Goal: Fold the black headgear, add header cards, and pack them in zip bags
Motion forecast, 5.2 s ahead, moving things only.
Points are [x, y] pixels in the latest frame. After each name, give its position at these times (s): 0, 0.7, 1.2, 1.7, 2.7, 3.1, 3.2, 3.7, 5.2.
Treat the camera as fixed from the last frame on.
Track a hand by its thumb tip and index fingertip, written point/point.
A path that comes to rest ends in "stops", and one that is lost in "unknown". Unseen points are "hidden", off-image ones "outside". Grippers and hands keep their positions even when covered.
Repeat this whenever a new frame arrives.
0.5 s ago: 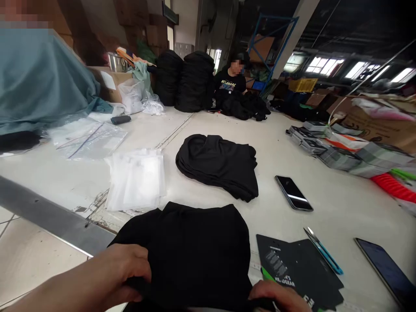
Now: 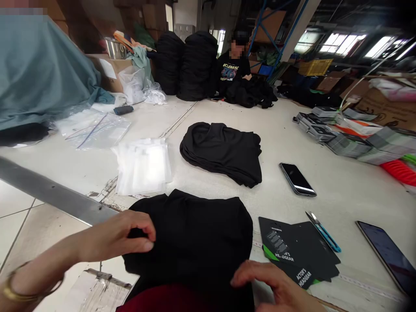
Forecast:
black headgear: [188, 241] [189, 233] [188, 235] [196, 220] [198, 221] [199, 219] [200, 219] [205, 217] [209, 222]
right hand: [252, 303]/[240, 279] [240, 247]/[233, 239] [239, 297]/[230, 280] [256, 211]/[254, 212] [168, 239]/[165, 216] unknown

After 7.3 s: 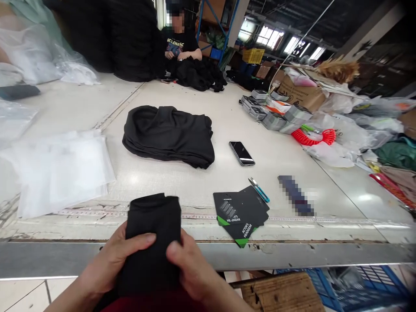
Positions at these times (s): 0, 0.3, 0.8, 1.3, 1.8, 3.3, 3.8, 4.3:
black headgear: [152, 243] [155, 237] [157, 236] [154, 237] [147, 214] [156, 197] [173, 203] [192, 210]
black and green header card: [228, 208] [228, 208] [226, 208] [223, 220] [161, 236] [164, 219] [182, 205] [200, 193]
frosted zip bag: hidden hidden hidden hidden hidden [67, 168] [93, 151] [153, 204]
left hand: [153, 231]/[156, 220] [162, 231]/[158, 218] [160, 228]/[156, 216] [158, 230]/[157, 212] [141, 218]/[152, 207] [114, 153]/[104, 147] [101, 167]/[106, 163] [147, 238]/[156, 241]
right hand: [174, 236]/[167, 220] [194, 226]/[193, 218] [224, 212]/[242, 195] [223, 211]/[235, 189] [158, 225]/[177, 201] [162, 207]/[165, 204] unknown

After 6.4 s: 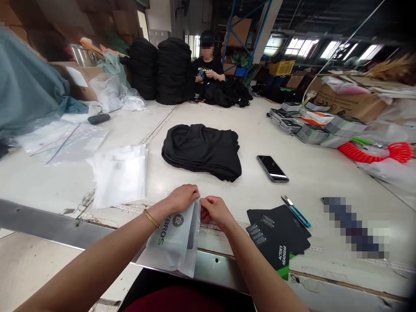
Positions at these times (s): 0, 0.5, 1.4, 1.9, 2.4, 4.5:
black headgear: [178, 234] [201, 223] hidden hidden hidden hidden
frosted zip bag: [174, 234] [197, 223] [259, 161] stops
black headgear: hidden hidden [205, 149] [205, 148] [198, 166] [202, 219]
left hand: [198, 192]/[197, 198] [199, 177]/[200, 181] [185, 158]/[188, 155] [180, 157]/[182, 155] [158, 183]/[159, 181] [177, 223]/[174, 229]
right hand: [198, 203]/[201, 211] [214, 213]/[211, 224] [255, 178]/[253, 174] [232, 170]/[229, 166] [249, 192]/[244, 185] [213, 229]/[209, 229]

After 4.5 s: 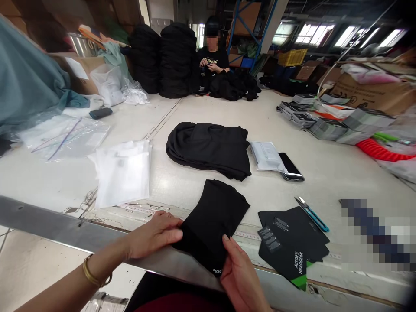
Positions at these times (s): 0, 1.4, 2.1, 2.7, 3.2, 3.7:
black headgear: [211, 224] [197, 233] [222, 254] outside [327, 301] [238, 224]
black and green header card: [286, 250] [286, 250] [286, 250] [292, 252] [260, 216] [214, 228]
left hand: [183, 228]/[181, 233] [198, 228]/[191, 214] [215, 236]/[212, 219] [280, 247]/[287, 228] [259, 221]/[253, 212] [211, 220]/[204, 219]
right hand: [223, 234]/[218, 233] [216, 230]/[211, 229] [231, 248]/[223, 231] outside [338, 296]/[317, 276] [232, 225]/[231, 210]

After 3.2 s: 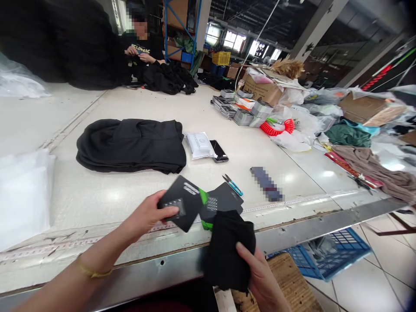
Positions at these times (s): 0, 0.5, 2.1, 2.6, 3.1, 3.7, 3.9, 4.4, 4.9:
black headgear: [229, 250] [163, 218] [154, 216] [100, 249] [151, 229] [149, 245] [133, 226] hidden hidden
black and green header card: [182, 203] [137, 233] [134, 241] [98, 289] [135, 270] [143, 225] hidden hidden hidden
frosted zip bag: hidden hidden hidden hidden [127, 211] [120, 223] [122, 226] [120, 243] [109, 248]
left hand: [180, 209]/[180, 201] [131, 227]/[130, 227] unknown
right hand: [237, 242]/[230, 232] [154, 222]/[161, 206] [147, 232]/[150, 217] [127, 278]/[122, 246] [143, 253]/[138, 243] [146, 224]/[149, 222] [139, 216]/[142, 213] [144, 210]/[121, 214] [145, 215]/[147, 222]

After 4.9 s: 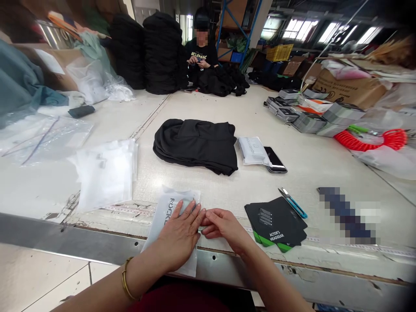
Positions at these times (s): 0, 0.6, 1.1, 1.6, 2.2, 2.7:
black headgear: hidden [175, 236] [200, 218] hidden hidden hidden
frosted zip bag: [176, 227] [171, 236] [195, 219] [255, 148] stops
left hand: [201, 231]/[207, 213] [195, 187]/[194, 192] [197, 170]/[197, 175] [193, 202]/[192, 188] stops
right hand: [206, 209]/[204, 216] [195, 206]/[198, 214] [219, 224]/[214, 231] [270, 153]/[273, 149] [266, 168]/[286, 157] [277, 170]/[296, 165]

